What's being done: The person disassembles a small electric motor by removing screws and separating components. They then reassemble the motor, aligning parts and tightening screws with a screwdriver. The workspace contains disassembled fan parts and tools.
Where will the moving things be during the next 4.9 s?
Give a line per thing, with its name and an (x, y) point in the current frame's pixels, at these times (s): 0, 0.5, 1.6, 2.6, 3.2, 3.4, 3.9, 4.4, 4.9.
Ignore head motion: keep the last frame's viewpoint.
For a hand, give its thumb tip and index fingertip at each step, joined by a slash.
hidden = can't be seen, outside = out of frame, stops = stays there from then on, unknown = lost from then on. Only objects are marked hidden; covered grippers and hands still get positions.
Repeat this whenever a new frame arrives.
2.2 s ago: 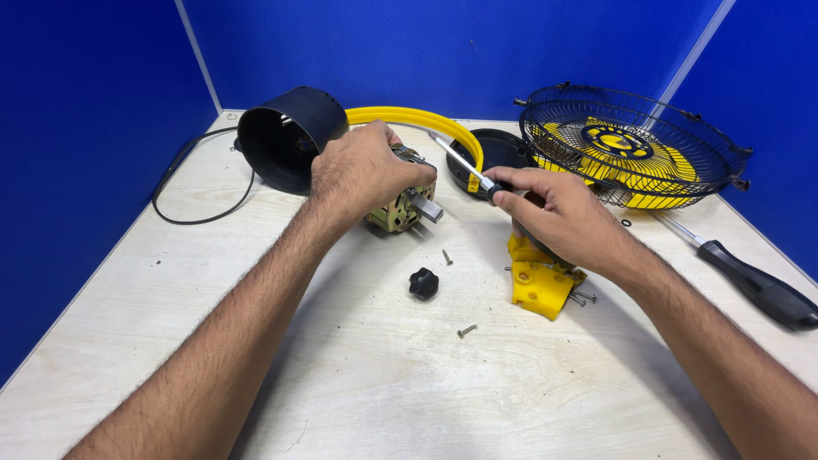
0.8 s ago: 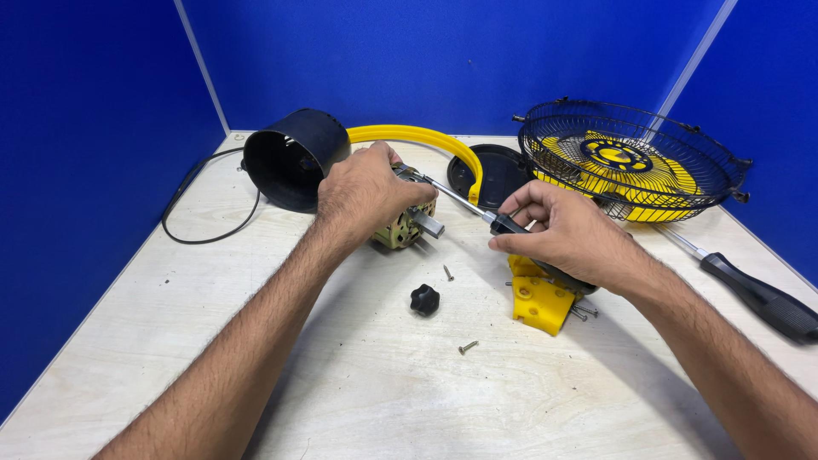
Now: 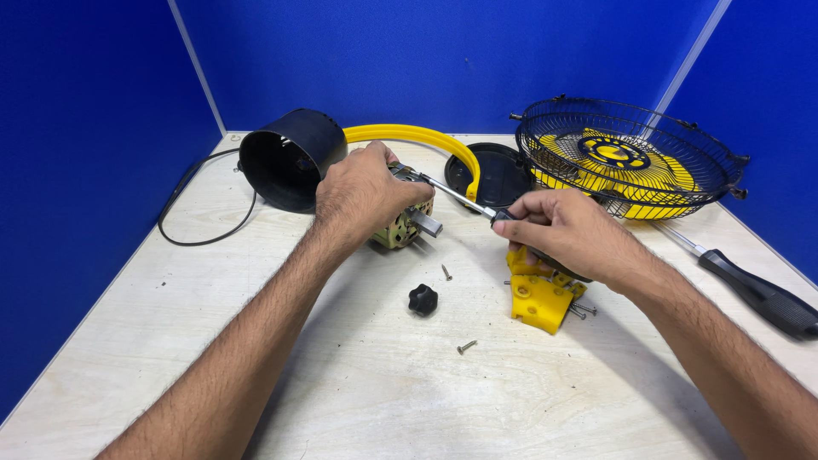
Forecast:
right hand: (495, 232)/(510, 242) (496, 225)/(506, 250) (498, 230)/(512, 235) (496, 240)/(511, 227) (492, 214)/(509, 244) (496, 234)/(513, 224) (493, 231)/(508, 243) (492, 229)/(506, 240) (496, 235)/(512, 219)

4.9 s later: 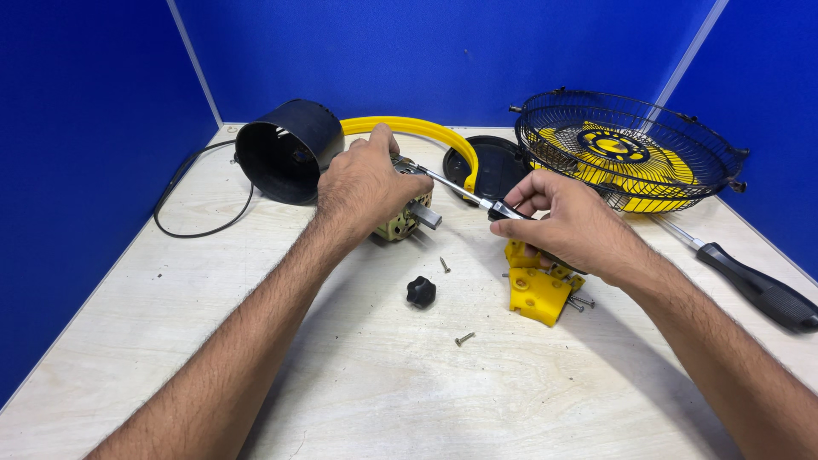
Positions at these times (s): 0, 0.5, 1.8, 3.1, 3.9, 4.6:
right hand: (496, 226)/(512, 211) (491, 228)/(514, 213) (495, 227)/(515, 214) (492, 220)/(505, 230) (492, 214)/(498, 236) (493, 221)/(507, 224)

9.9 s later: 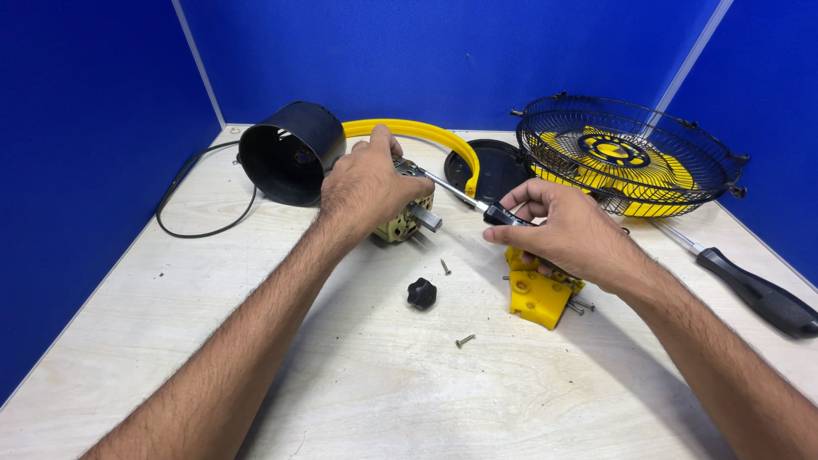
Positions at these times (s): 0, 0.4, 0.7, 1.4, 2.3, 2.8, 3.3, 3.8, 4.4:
right hand: (495, 234)/(510, 222) (493, 235)/(511, 213) (495, 219)/(500, 237) (491, 225)/(505, 231) (497, 227)/(515, 224) (498, 215)/(507, 229) (498, 231)/(511, 227) (501, 222)/(511, 221) (498, 236)/(513, 209)

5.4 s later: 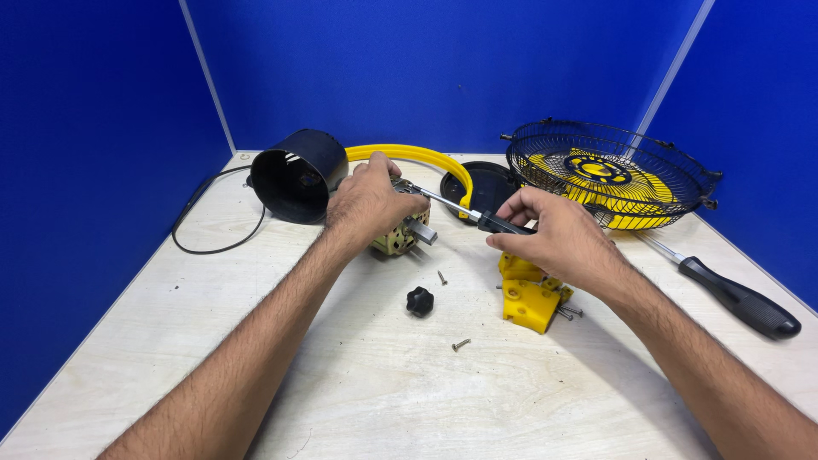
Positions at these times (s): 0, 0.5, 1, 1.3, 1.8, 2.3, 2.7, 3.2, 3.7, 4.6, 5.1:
right hand: (494, 241)/(508, 223) (495, 240)/(510, 237) (499, 240)/(508, 234) (499, 235)/(507, 246) (494, 239)/(507, 234) (490, 243)/(503, 221) (492, 244)/(505, 223) (492, 240)/(505, 220) (493, 240)/(510, 230) (494, 239)/(510, 235) (496, 234)/(504, 243)

